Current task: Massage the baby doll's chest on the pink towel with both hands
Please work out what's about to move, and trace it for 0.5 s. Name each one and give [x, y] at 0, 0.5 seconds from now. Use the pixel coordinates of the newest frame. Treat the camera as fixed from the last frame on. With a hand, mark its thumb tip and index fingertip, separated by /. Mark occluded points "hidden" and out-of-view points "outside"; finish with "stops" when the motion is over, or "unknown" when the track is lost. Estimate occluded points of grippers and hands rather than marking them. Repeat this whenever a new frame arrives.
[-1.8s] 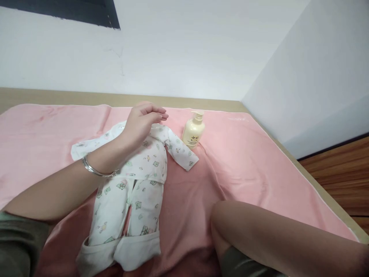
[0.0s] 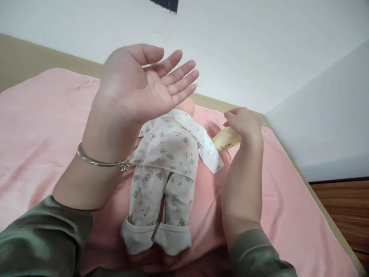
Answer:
left hand: [156, 63]/[182, 57] [126, 12]/[159, 8]
right hand: [228, 115]/[225, 119] [234, 119]/[229, 111]

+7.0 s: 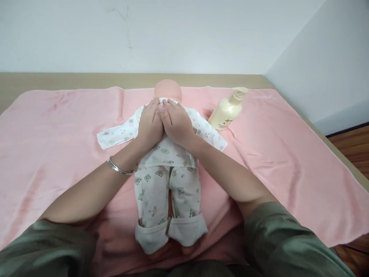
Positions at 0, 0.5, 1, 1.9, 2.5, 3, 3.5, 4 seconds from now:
left hand: [160, 103]/[165, 101] [155, 114]/[159, 105] [155, 115]/[160, 107] [152, 110]/[159, 106] [154, 112]/[159, 106] [155, 112]/[159, 106] [157, 111]/[163, 108] [154, 109]/[159, 104]
right hand: [158, 107]/[155, 107] [168, 112]/[169, 101] [161, 118]/[159, 103] [158, 126]/[156, 109] [160, 128]/[162, 109] [166, 118]/[170, 104] [162, 121]/[160, 106] [157, 131]/[157, 111]

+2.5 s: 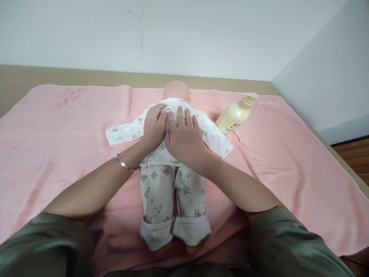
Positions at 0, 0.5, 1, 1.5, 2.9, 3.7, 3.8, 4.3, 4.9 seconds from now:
left hand: [163, 112]/[168, 106] [164, 112]/[168, 106] [166, 111]/[172, 108] [163, 109]/[167, 104] [165, 111]/[169, 105] [171, 117]/[175, 111] [170, 116]/[173, 111] [166, 112]/[169, 107] [167, 113]/[168, 106]
right hand: [168, 128]/[171, 110] [175, 119]/[179, 104] [170, 121]/[169, 106] [166, 131]/[166, 111] [172, 123]/[170, 108] [177, 115]/[182, 101] [176, 116]/[182, 102] [176, 116]/[181, 102] [173, 122]/[178, 108]

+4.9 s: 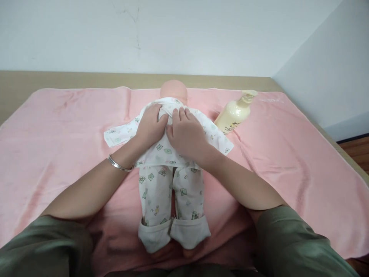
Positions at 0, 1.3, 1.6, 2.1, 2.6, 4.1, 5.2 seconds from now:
right hand: [170, 122]/[176, 108] [173, 120]/[178, 108] [174, 114]/[179, 104] [173, 115]/[179, 104] [174, 115]/[179, 103] [175, 116]/[179, 110] [176, 111]/[177, 114]

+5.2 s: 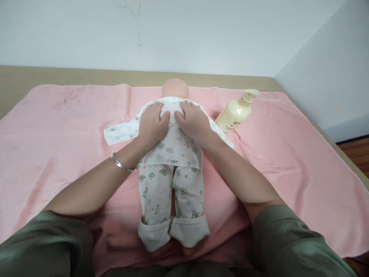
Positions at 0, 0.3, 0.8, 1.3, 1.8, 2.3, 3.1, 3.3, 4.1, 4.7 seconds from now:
left hand: [166, 111]/[167, 104] [166, 111]/[167, 105] [166, 111]/[167, 106] [170, 115]/[169, 105] [169, 113]/[166, 104] [173, 118]/[170, 107] [174, 121]/[174, 109] [165, 111]/[168, 103] unknown
right hand: [177, 110]/[178, 113] [177, 110]/[177, 109] [178, 110]/[178, 112] [178, 110]/[178, 112] [176, 112]/[179, 104] [178, 110]/[180, 108] [179, 112]/[180, 112] [164, 121]/[174, 109] [171, 123]/[172, 107] [174, 114]/[178, 101]

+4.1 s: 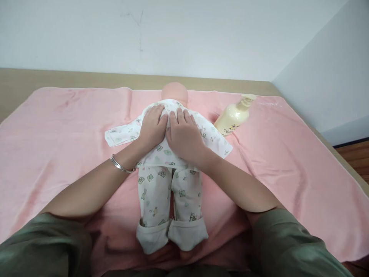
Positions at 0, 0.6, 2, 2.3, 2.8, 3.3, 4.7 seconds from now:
right hand: [170, 125]/[172, 110] [173, 117]/[177, 104] [178, 113]/[182, 108] [173, 122]/[180, 109] [175, 115]/[176, 105] [172, 113]/[171, 96] [195, 95]/[189, 75]

